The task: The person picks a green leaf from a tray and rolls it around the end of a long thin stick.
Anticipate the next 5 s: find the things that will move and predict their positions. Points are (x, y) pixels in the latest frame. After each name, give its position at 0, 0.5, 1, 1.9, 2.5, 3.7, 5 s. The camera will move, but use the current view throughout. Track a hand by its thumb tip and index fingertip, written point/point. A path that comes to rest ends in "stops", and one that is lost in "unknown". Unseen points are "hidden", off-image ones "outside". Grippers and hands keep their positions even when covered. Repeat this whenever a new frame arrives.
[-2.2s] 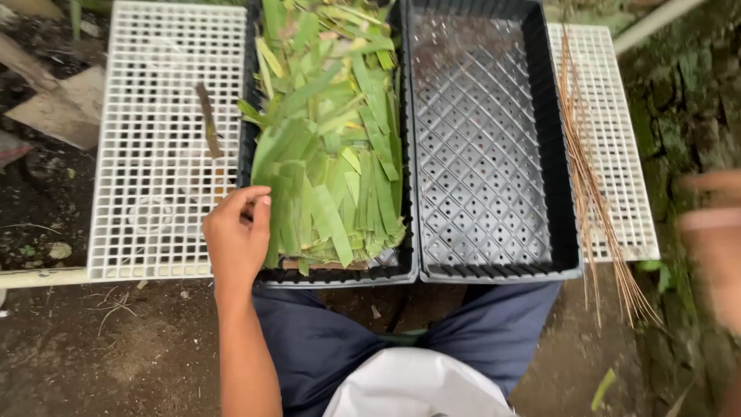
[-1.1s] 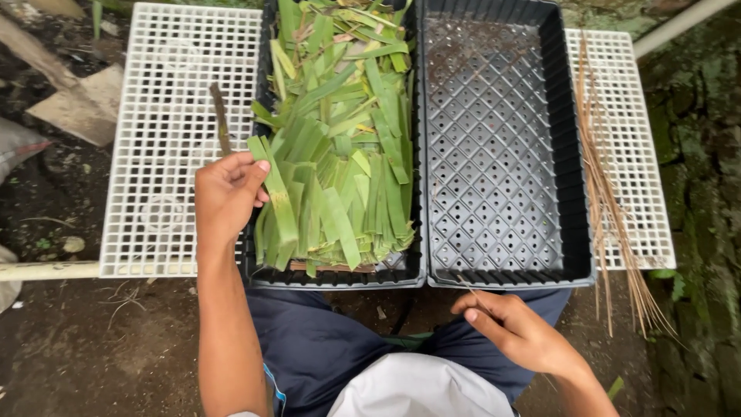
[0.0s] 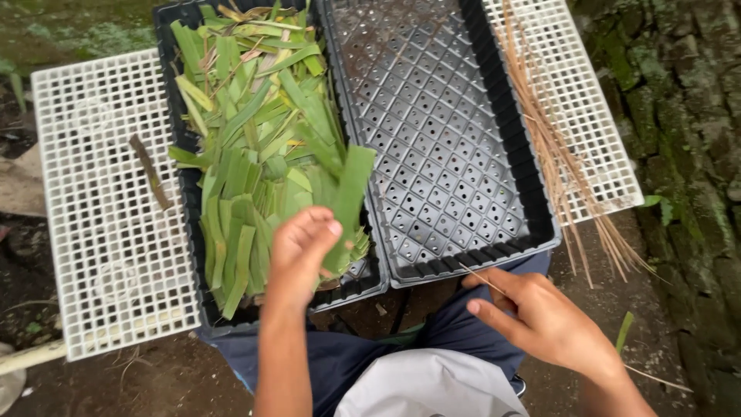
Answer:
long thin brown stick: (556, 324) (478, 297) (465, 345) (473, 336) (479, 337) hidden (489, 301)
dark green leaf strip: (350, 208) (440, 311) (410, 284) (424, 304) (431, 283) stops
left hand: (338, 225)/(342, 218) (411, 301)/(442, 302) (407, 260)/(403, 273) (424, 306)/(429, 298) (430, 303)/(434, 296) (425, 304)/(430, 277) (428, 300)/(432, 276)
right hand: (471, 303)/(462, 288) (439, 311)/(453, 324) (435, 310)/(427, 300) (455, 309)/(451, 331) (439, 300)/(439, 303) (439, 288)/(438, 278) (440, 293)/(441, 283)

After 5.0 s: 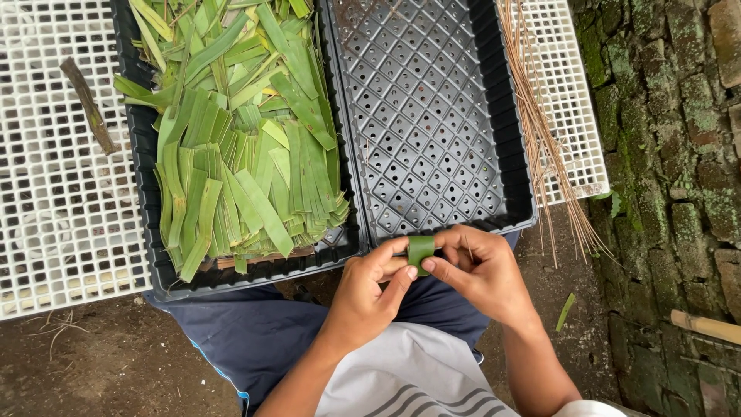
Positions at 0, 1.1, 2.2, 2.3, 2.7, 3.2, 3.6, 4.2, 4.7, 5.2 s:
long thin brown stick: (475, 272) (514, 317) (503, 268) (491, 251) (488, 248) (500, 254) (520, 267) (516, 256) stops
dark green leaf strip: (420, 253) (400, 244) (405, 253) (406, 253) (408, 255) (410, 255) (414, 244) stops
left hand: (415, 269)/(419, 245) (400, 258)/(404, 245) (394, 261)/(400, 262) (395, 263)/(399, 266) (396, 267)/(399, 270) (395, 266)/(400, 267) (395, 263)/(401, 259) (395, 261)/(402, 258) stops
right hand: (425, 263)/(427, 253) (417, 266)/(421, 269) (412, 262)/(410, 268) (410, 260)/(411, 267) (411, 258)/(409, 269) (412, 262)/(412, 271) (418, 257)/(418, 262) (416, 257)/(415, 262) (412, 259)/(413, 264) (411, 260)/(414, 267)

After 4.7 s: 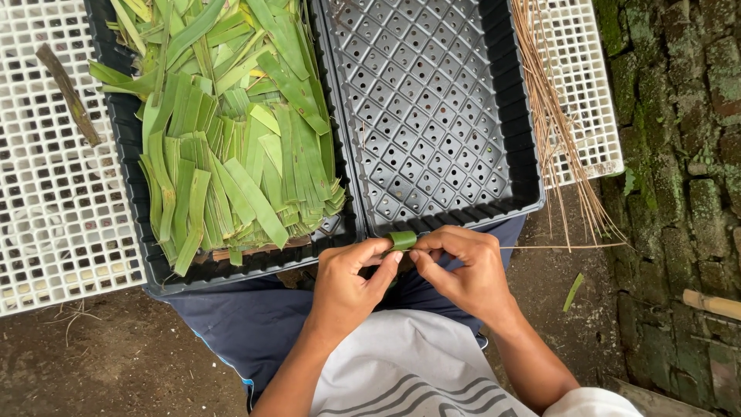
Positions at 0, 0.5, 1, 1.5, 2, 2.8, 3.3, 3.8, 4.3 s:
long thin brown stick: (519, 248) (517, 243) (514, 238) (482, 250) (473, 231) hidden hidden hidden (493, 279)
dark green leaf strip: (403, 241) (403, 242) (405, 243) (402, 245) (425, 218) (442, 262) (439, 259) (393, 103) (393, 103)
left hand: (397, 250)/(401, 246) (398, 250)/(400, 247) (395, 256)/(401, 252) (392, 253)/(396, 249) (405, 217)/(414, 202) (420, 269)/(415, 235) (411, 269)/(413, 233) (384, 186)/(386, 154) (213, 200)/(197, 203)
right hand: (411, 250)/(413, 255) (410, 251)/(413, 258) (409, 250)/(414, 259) (432, 247)/(427, 268) (470, 220)/(452, 231) (417, 276)/(422, 239) (424, 275)/(428, 238) (474, 233)/(452, 214) (445, 237)/(435, 233)

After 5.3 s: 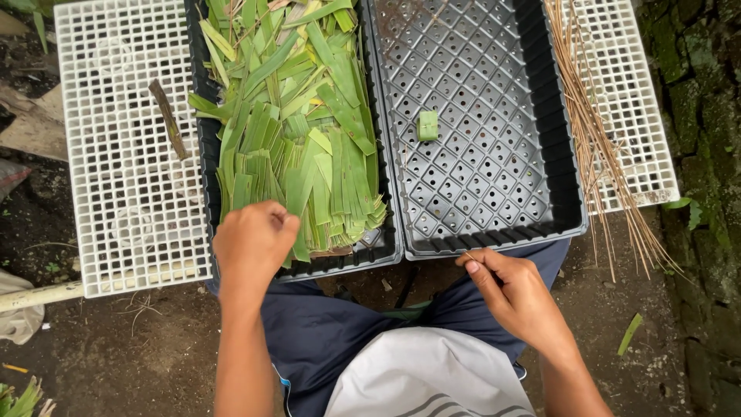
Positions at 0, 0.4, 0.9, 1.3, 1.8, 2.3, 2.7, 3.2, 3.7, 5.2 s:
long thin brown stick: (492, 280) hidden hidden hidden (504, 329) hidden hidden hidden (568, 330) (537, 269)
pale green leaf strip: (299, 237) (418, 259) (443, 272) (457, 280) (453, 284) (461, 270) (459, 268) (436, 261) (436, 261) (430, 262)
left hand: (286, 217)/(291, 229) (412, 262)/(407, 274) (443, 268)/(451, 259) (439, 256)/(471, 257) (444, 270)/(468, 275) (460, 290)/(456, 276) (457, 282)/(454, 281) (436, 273)/(436, 279) (436, 274)/(436, 270) (424, 273)/(428, 266)
right hand: (471, 265)/(458, 264) (440, 304)/(438, 272) (458, 310)/(453, 305) (456, 284)/(456, 293) (467, 288)/(460, 305) (468, 282)/(467, 287) (465, 281)/(468, 287) (491, 278)/(487, 286) (458, 285)/(457, 284) (443, 275)/(443, 274)

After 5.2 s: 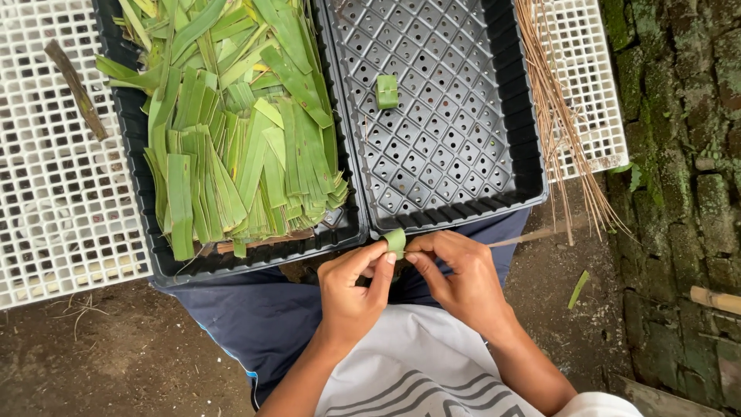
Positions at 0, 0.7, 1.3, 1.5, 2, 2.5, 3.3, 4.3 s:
long thin brown stick: (504, 242) (500, 253) (499, 256) (486, 249) (523, 249) (515, 254) (528, 272) hidden
pale green leaf strip: (395, 242) (400, 254) (396, 260) (396, 262) (395, 253) (396, 244) (404, 245) (411, 211)
left hand: (389, 254)/(393, 246) (392, 263)/(402, 262) (389, 269)/(401, 268) (390, 270)/(401, 268) (393, 269)/(400, 261) (398, 256)/(394, 270) (397, 255)/(403, 253) (401, 217)/(407, 211)
right hand: (409, 255)/(409, 254) (413, 257)/(410, 264) (410, 261)/(403, 272) (407, 262)/(405, 275) (409, 260)/(406, 262) (412, 247)/(413, 253) (414, 253)/(415, 262) (437, 265)/(441, 227)

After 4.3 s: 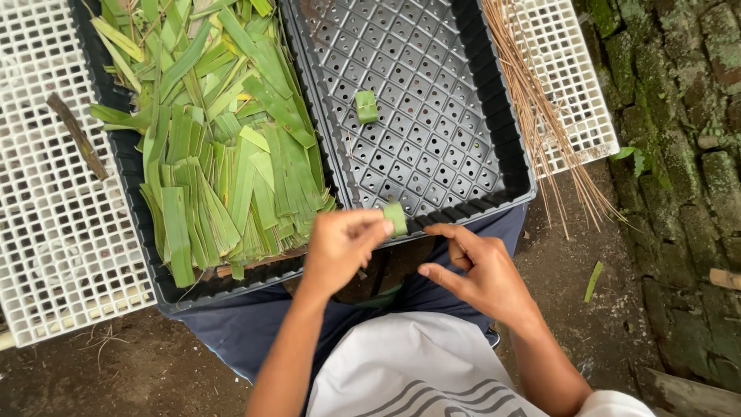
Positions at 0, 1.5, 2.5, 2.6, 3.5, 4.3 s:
long thin brown stick: hidden hidden (471, 284) (488, 293) (468, 252) (464, 264)
pale green leaf strip: (395, 219) (333, 50) stops
wide green leaf strip: hidden hidden (215, 167) (279, 190) (428, 272) (419, 259)
left hand: (387, 225)/(392, 218) (229, 164)/(231, 161) (216, 161)/(225, 169) (284, 184)/(269, 220) (400, 263)/(421, 261) (401, 270)/(400, 264)
right hand: (427, 269)/(428, 231) (433, 237)/(409, 221) (419, 256)/(397, 240) (418, 260)/(406, 244) (419, 280)/(459, 293) (427, 271)/(428, 281)

